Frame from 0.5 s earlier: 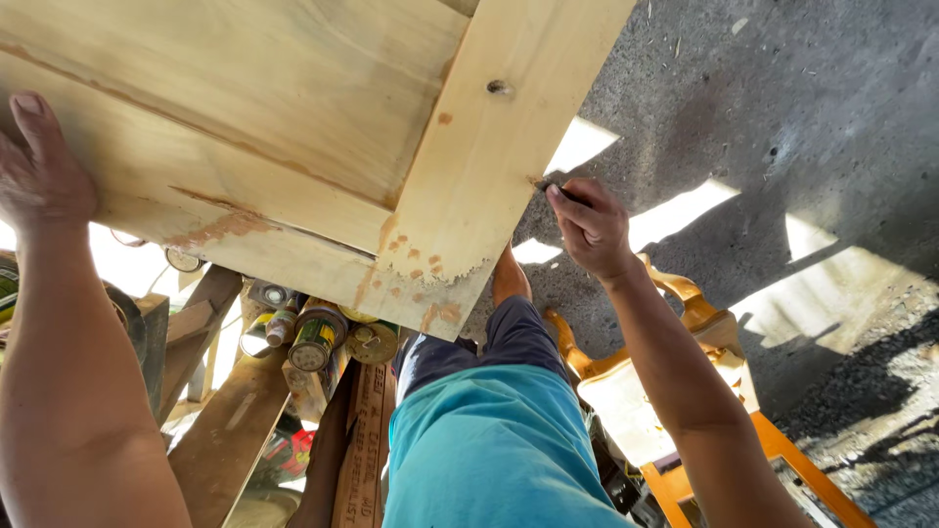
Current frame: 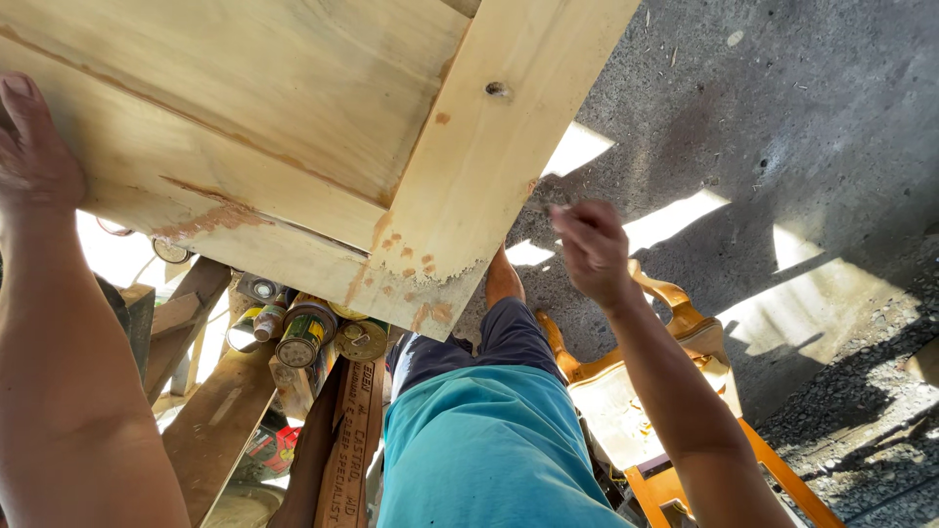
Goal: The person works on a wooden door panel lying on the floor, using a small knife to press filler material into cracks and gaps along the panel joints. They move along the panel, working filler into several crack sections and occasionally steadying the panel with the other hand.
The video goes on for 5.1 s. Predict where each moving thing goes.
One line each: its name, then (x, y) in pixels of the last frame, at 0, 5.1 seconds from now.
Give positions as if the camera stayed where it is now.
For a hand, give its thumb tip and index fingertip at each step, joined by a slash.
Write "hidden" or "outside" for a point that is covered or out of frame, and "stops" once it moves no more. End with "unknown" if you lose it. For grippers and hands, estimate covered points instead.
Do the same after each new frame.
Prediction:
small dark-handled knife: (559, 213) outside
right hand: (557, 220)/(548, 215) outside

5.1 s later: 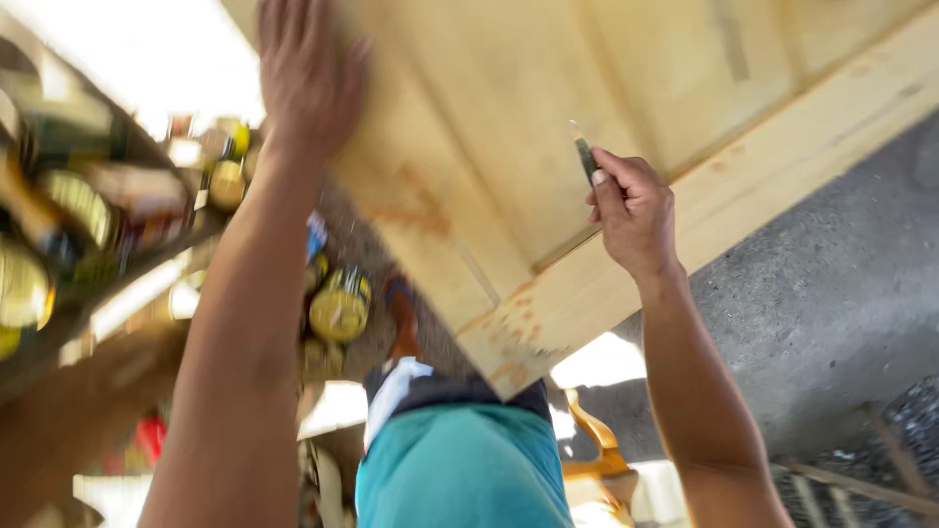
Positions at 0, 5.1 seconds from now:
small dark-handled knife: (590, 163) (743, 110)
right hand: (599, 171)/(591, 148) (742, 109)/(745, 82)

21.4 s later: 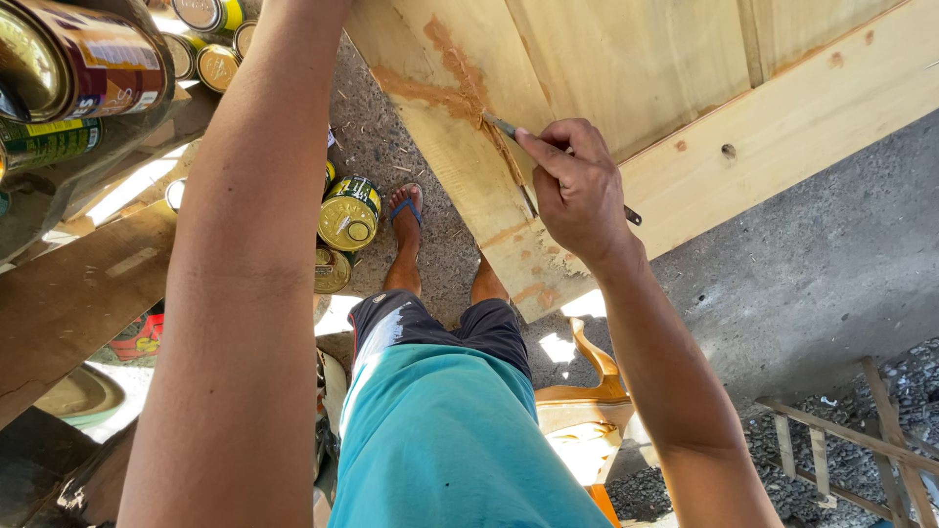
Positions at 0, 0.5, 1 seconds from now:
small dark-handled knife: (537, 147) (527, 160) (822, 53)
right hand: (543, 158)/(521, 132) (525, 171)/(505, 155) (814, 63)/(831, 21)

